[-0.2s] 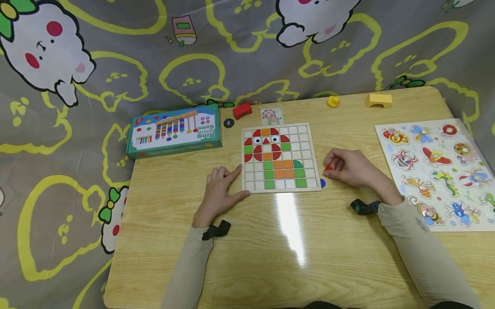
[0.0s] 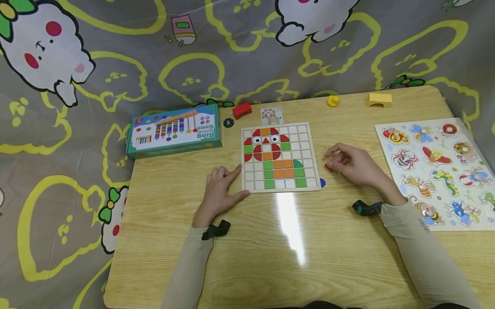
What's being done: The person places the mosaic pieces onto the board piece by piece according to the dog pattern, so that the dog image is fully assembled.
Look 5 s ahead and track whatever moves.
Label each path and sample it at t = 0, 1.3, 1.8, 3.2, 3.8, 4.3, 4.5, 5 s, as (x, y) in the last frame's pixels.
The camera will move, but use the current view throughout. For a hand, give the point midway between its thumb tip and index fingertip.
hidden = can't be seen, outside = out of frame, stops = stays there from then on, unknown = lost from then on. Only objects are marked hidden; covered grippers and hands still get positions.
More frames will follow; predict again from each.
red quarter-circle mosaic piece: (329, 167) (289, 154) (295, 146) (287, 154) stops
right hand: (333, 161) (297, 153) (299, 145) (296, 153) (310, 151) (329, 180) stops

